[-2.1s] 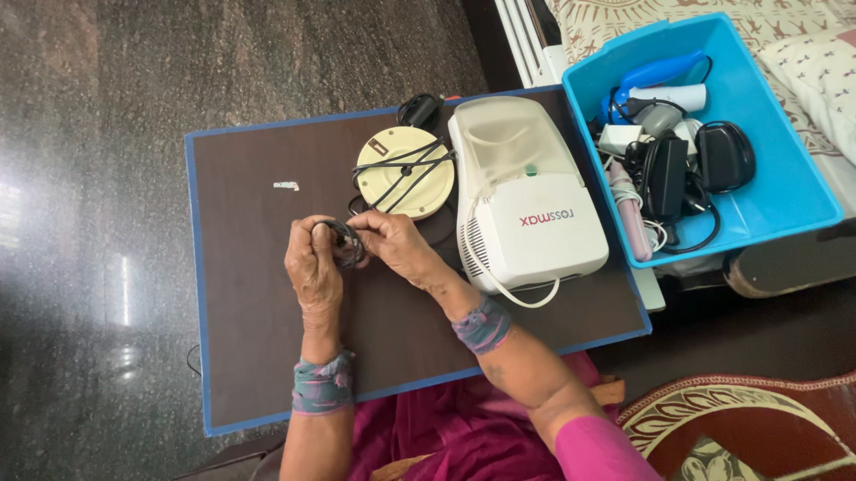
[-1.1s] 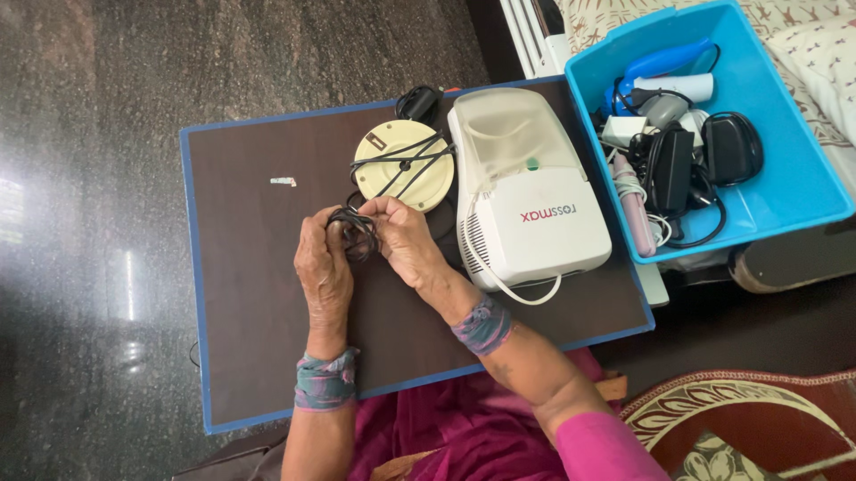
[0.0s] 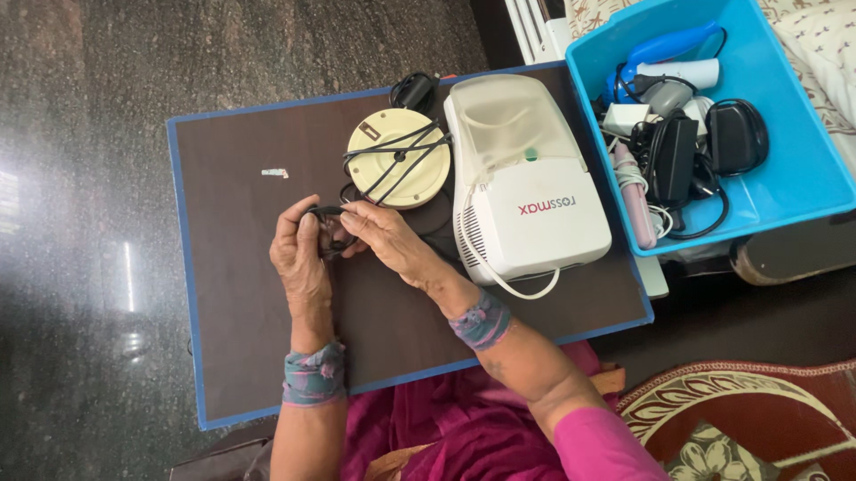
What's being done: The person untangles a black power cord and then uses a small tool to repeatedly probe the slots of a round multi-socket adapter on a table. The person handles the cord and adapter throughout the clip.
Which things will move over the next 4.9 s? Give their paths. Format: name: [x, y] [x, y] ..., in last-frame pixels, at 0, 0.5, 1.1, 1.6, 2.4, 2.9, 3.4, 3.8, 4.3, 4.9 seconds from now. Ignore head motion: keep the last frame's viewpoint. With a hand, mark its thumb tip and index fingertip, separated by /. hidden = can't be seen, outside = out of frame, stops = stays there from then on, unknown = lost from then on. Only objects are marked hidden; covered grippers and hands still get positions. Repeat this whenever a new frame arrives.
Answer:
small coiled black cable: [329, 227] [331, 230] [361, 223] [352, 225] [373, 229] [352, 237] [354, 219] [354, 226] [345, 220] [345, 222]
left hand: [308, 214]/[311, 200] [315, 215]/[318, 199] [359, 232]/[348, 204] [344, 224]/[336, 193] [359, 232]/[358, 212] [340, 223]/[340, 215] [340, 218]/[337, 213] [341, 223]/[351, 227] [333, 219]/[338, 214] [332, 220]/[339, 214]
right hand: [346, 214]/[330, 217] [331, 219]/[326, 205] [365, 182]/[358, 184] [365, 194]/[364, 189] [363, 199]/[359, 201] [351, 227]/[357, 208] [356, 220]/[357, 208] [359, 225]/[345, 192] [357, 219]/[357, 180] [360, 220]/[354, 187]

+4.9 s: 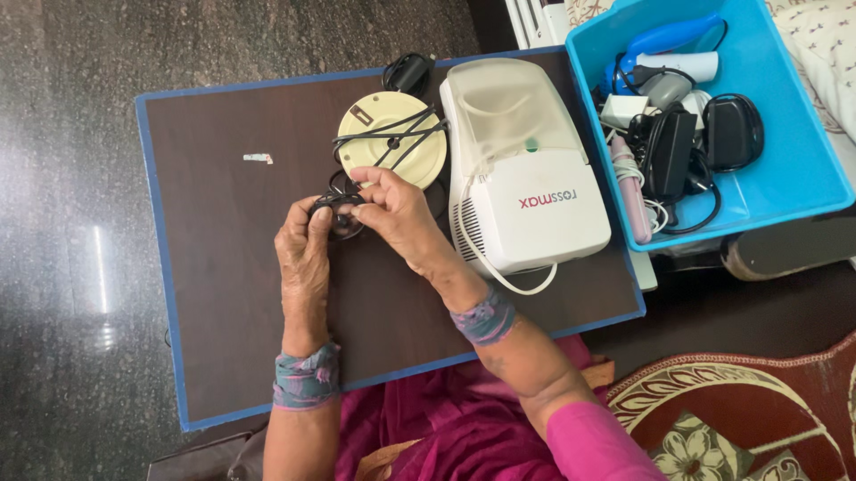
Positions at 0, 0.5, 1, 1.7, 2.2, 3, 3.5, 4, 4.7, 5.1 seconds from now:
small coiled black cable: [338, 211] [322, 211] [318, 209] [348, 215] [294, 224] [286, 224] [289, 218] [298, 217] [344, 212] [330, 215]
left hand: [325, 209]/[331, 202] [308, 207]/[314, 199] [307, 207]/[314, 199] [358, 219]/[340, 188] [273, 211]/[247, 190] [263, 213]/[234, 197] [265, 213]/[236, 197] [280, 211]/[261, 199] [333, 218]/[321, 206] [315, 214]/[295, 197]
right hand: [355, 210]/[348, 174] [347, 219]/[337, 190] [335, 217]/[332, 194] [347, 206]/[359, 192] [339, 213]/[324, 238] [339, 216]/[324, 241] [354, 198]/[336, 202] [319, 235]/[320, 220] [349, 201]/[342, 166] [371, 192]/[342, 185]

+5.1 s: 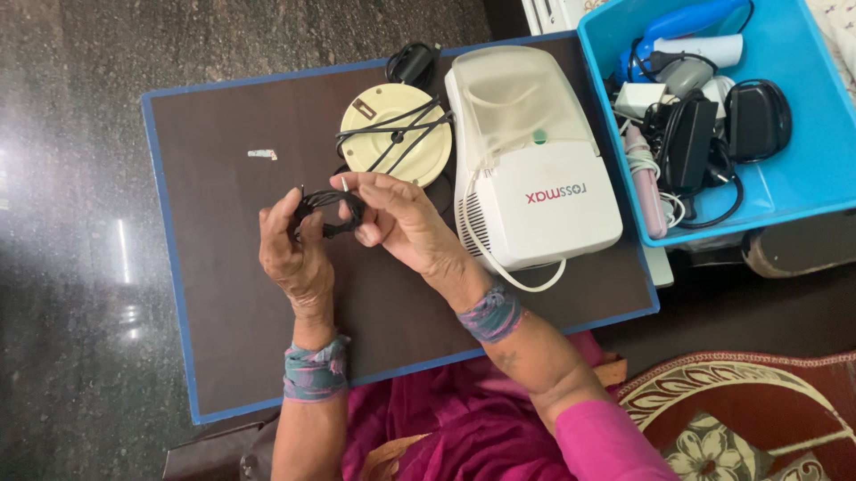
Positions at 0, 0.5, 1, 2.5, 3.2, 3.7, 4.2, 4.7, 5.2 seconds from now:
small coiled black cable: [329, 211] [333, 201] [334, 190] [324, 200] [333, 206] [337, 196] [341, 182] [353, 174] [358, 158]
left hand: [314, 211]/[294, 193] [320, 204]/[301, 178] [322, 209]/[288, 168] [303, 207]/[301, 182] [303, 220]/[305, 201] [335, 227]/[320, 192] [337, 211]/[310, 190] [350, 226]/[346, 214] [315, 207]/[319, 197]
right hand: [370, 187]/[340, 181] [374, 172]/[367, 178] [350, 182]/[353, 160] [342, 201]/[337, 197] [350, 189]/[347, 200] [354, 186]/[350, 187] [359, 179]/[353, 180] [374, 164]/[369, 168] [387, 159]/[381, 154]

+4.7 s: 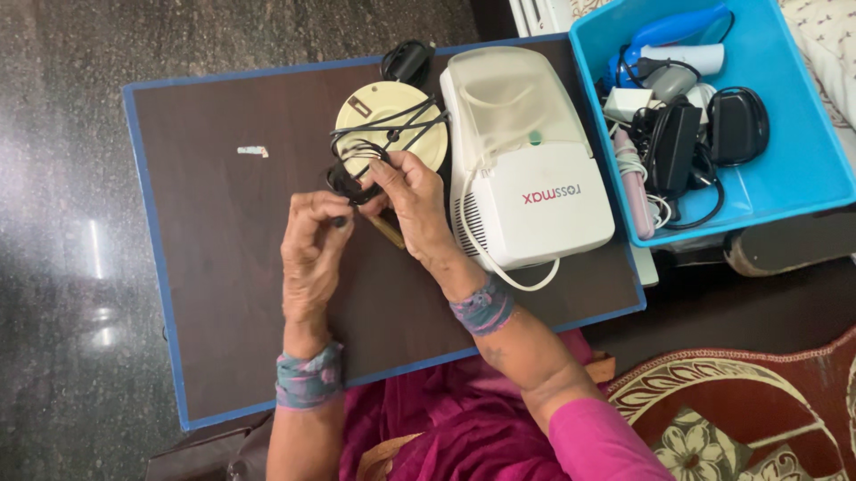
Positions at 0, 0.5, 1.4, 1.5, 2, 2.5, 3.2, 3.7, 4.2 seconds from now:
small coiled black cable: [356, 171] [360, 155] [327, 194] [327, 197] [328, 189] [355, 175] [346, 178] [336, 182] [341, 195]
left hand: [352, 223]/[348, 211] [315, 204]/[320, 194] [313, 214]/[301, 180] [314, 213]/[303, 181] [308, 200]/[293, 194] [334, 207]/[326, 202] [304, 202]/[309, 185] [303, 201]/[294, 183] [300, 214]/[315, 187]
right hand: [377, 161]/[371, 166] [390, 156]/[383, 152] [345, 192]/[342, 182] [343, 194]/[343, 182] [348, 192]/[341, 185] [376, 162]/[373, 158] [364, 172]/[359, 162] [354, 179]/[351, 173] [348, 198]/[342, 184]

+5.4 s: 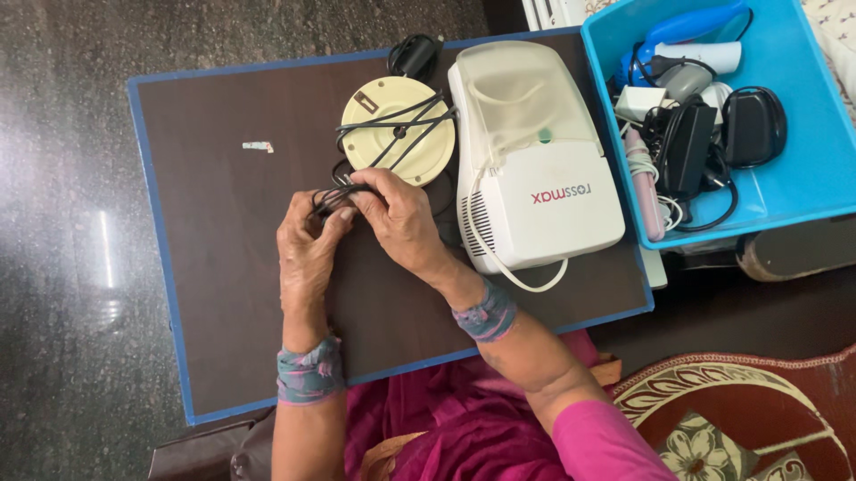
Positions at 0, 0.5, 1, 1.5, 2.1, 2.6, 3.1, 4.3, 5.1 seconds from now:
small coiled black cable: [338, 199] [336, 193] [343, 205] [406, 203] outside outside stops
round cream and orange extension reel with black cord: [397, 131] [397, 131] [397, 131] [397, 131] [397, 131] [397, 131] [397, 131] [272, 198] [185, 206]
amber-handled tester screwdriver: [387, 221] [387, 221] [387, 221] [387, 221] [387, 221] [387, 221] [390, 282] [419, 285] hidden
left hand: [348, 212]/[341, 200] [316, 196]/[316, 180] [324, 200]/[317, 179] [302, 188]/[285, 168] [369, 213]/[351, 179] [359, 207]/[352, 189] [397, 147]/[332, 89] [213, 226]/[241, 209] [156, 219]/[126, 222]
right hand: [351, 185]/[353, 168] [350, 193]/[352, 178] [347, 209]/[354, 159] [415, 157]/[409, 145] [839, 109]/[849, 100] [455, 295]/[457, 288] [408, 313]/[407, 300] [443, 302]/[444, 284] [461, 291]/[473, 267]

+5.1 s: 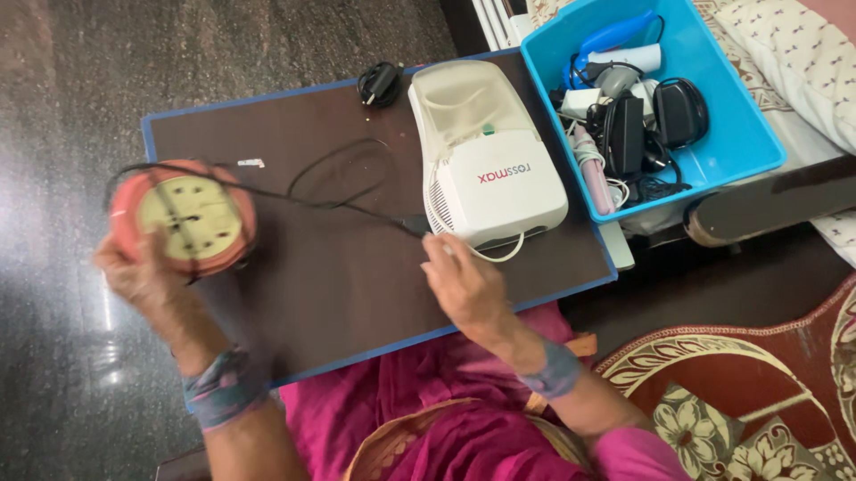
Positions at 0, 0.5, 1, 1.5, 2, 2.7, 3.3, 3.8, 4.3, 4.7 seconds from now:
round cream and orange extension reel with black cord: [183, 220] [97, 265] [253, 262] [186, 282] [125, 254] [190, 251] [260, 259] [291, 268] [325, 260] [329, 259]
amber-handled tester screwdriver: hidden hidden hidden [470, 279] [511, 292] hidden hidden [436, 312] [427, 249] [390, 237]
left hand: [157, 228]/[131, 231] [83, 283]/[53, 251] [238, 272]/[168, 237] [129, 290]/[153, 250] [83, 293]/[92, 263] [163, 274]/[141, 261] [256, 290]/[213, 288] [315, 312]/[247, 247] [323, 286]/[282, 254] [299, 219]/[313, 196]
right hand: [428, 268]/[433, 241] [459, 275]/[476, 250] [336, 273]/[341, 258] [369, 265]/[384, 262] [398, 315]/[406, 309] [494, 129]/[503, 115] [389, 231]/[376, 213] [415, 258]/[409, 251] [413, 257]/[406, 228] [377, 246]/[372, 212]

